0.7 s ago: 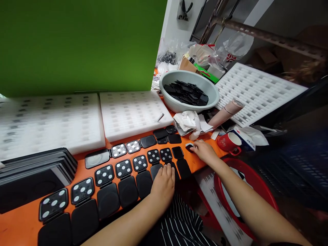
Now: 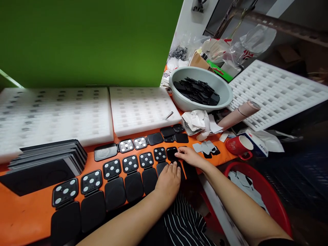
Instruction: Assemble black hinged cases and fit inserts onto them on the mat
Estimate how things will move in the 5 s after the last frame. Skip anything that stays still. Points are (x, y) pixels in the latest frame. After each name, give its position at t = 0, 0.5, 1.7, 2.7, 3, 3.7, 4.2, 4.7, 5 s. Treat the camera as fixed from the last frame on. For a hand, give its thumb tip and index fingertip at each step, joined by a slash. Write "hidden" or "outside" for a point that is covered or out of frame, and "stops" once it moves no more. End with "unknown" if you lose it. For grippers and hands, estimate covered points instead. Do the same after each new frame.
left hand: (178, 177)/(180, 167) (178, 177)/(180, 167) (177, 178)/(179, 168) (167, 187)/(168, 168) (166, 183)/(167, 168) stops
right hand: (175, 154)/(181, 156) (174, 152)/(180, 155) (179, 157)/(175, 156) (168, 153)/(172, 157) (163, 152)/(169, 157) (163, 152)/(168, 156) (160, 152)/(166, 154) (162, 163)/(156, 159) (159, 162)/(155, 155)

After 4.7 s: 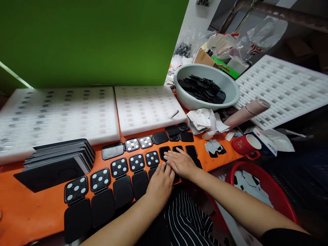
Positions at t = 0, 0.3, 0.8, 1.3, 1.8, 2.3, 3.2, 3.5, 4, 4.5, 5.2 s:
black square insert: hidden hidden hidden (212, 157) (212, 157) (220, 160) (151, 159) stops
left hand: (173, 183)/(173, 168) (173, 182)/(173, 168) (173, 184)/(174, 168) (178, 184)/(180, 175) (178, 191)/(183, 183) (175, 192)/(180, 185) (160, 187)/(164, 173) (160, 186)/(163, 173) stops
right hand: (169, 162)/(162, 158) (166, 161)/(161, 155) (184, 155)/(180, 151) (212, 153)/(212, 146) (213, 152)/(212, 149) (217, 157)/(225, 164) (155, 158)/(161, 162) stops

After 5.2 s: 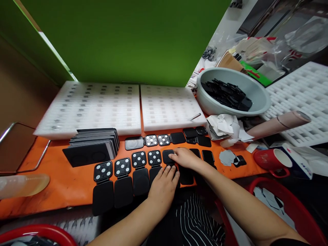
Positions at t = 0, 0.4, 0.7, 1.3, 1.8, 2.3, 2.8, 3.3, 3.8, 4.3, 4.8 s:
black square insert: hidden hidden hidden hidden (230, 160) (174, 156) (153, 158) stops
left hand: (174, 182)/(179, 172) (175, 183)/(179, 173) (175, 183)/(178, 173) (173, 184)/(177, 174) (171, 187)/(179, 175) (164, 191)/(164, 175) (162, 191)/(162, 173) (161, 192)/(163, 173) (161, 191)/(163, 173) (160, 191)/(162, 176) (157, 187)/(162, 175)
right hand: (170, 155)/(175, 159) (169, 155)/(176, 158) (170, 168)/(165, 161) (175, 169)/(169, 162) (225, 160)/(224, 158) (176, 158)/(179, 162) (157, 158)/(164, 162) (156, 158)/(163, 162) (155, 157)/(161, 162) (153, 169)/(150, 163) (175, 166)/(170, 160)

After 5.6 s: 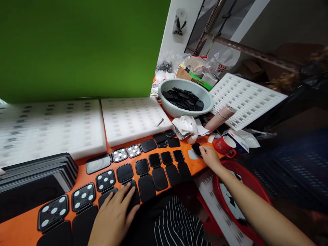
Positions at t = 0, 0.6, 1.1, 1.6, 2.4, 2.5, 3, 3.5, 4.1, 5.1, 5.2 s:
black square insert: (197, 149) (131, 187) (117, 177) (95, 186) (94, 185) (95, 185) (98, 183) (95, 182) stops
black square insert: hidden hidden (104, 209) (107, 210) (106, 210) (107, 210) (107, 210) (104, 203) (101, 212) (62, 208) (62, 208)
left hand: (135, 202)/(136, 187) (133, 188)/(132, 192) (110, 206)/(113, 209) (110, 209)/(116, 201) (109, 209)/(116, 201) (109, 209)/(115, 202) (110, 209)/(115, 204) (107, 206)/(112, 204) (103, 210)/(106, 216) (87, 228)/(95, 219) (88, 227)/(95, 215)
right hand: (198, 148)/(197, 152) (135, 183)/(145, 184) (123, 175)/(130, 178) (105, 179)/(114, 180) (105, 178)/(114, 179) (105, 179)/(114, 178) (101, 178)/(112, 176) (116, 183)/(113, 187) (108, 188)/(104, 190) (82, 191)/(91, 194) (82, 192)/(91, 194)

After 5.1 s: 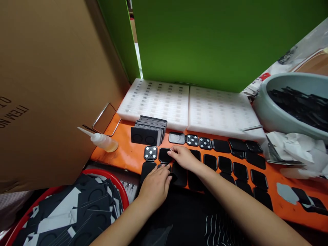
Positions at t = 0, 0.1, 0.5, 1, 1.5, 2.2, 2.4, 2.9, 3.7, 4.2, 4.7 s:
black square insert: (173, 178) (174, 177) (173, 177) (173, 176) (173, 176) (168, 168) (166, 166) (162, 160) (149, 153) stops
left hand: (169, 177)/(172, 175) (169, 177)/(172, 173) (168, 176)/(172, 173) (168, 175)/(172, 174) (168, 175)/(172, 174) (168, 175)/(173, 172) (168, 175)/(173, 171) (150, 166)/(146, 156) (148, 165)/(144, 150) (148, 165)/(143, 149) (148, 165)/(147, 150)
right hand: (169, 151)/(173, 156) (168, 152)/(172, 157) (167, 151)/(173, 157) (167, 152)/(173, 156) (167, 151)/(171, 155) (167, 162)/(164, 160) (167, 161)/(163, 162) (163, 162)/(170, 165) (151, 151)/(156, 156) (151, 150)/(156, 154) (150, 150)/(157, 152)

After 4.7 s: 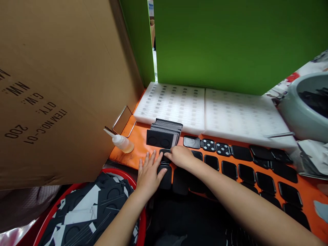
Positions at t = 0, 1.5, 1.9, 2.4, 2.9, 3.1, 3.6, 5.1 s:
black square insert: hidden outside outside outside (240, 178) (232, 172) (231, 147) (225, 148)
left hand: (163, 169)/(162, 153) (189, 172)/(187, 164) (223, 196)/(225, 192) (224, 185)/(228, 181) (235, 178)/(233, 181) (227, 172)/(226, 174) (207, 152)/(208, 151) (223, 165)/(222, 161)
right hand: (165, 153)/(171, 156) outside outside outside (246, 177)/(245, 183) (242, 171)/(237, 170) (240, 146)/(238, 150) (229, 146)/(233, 151)

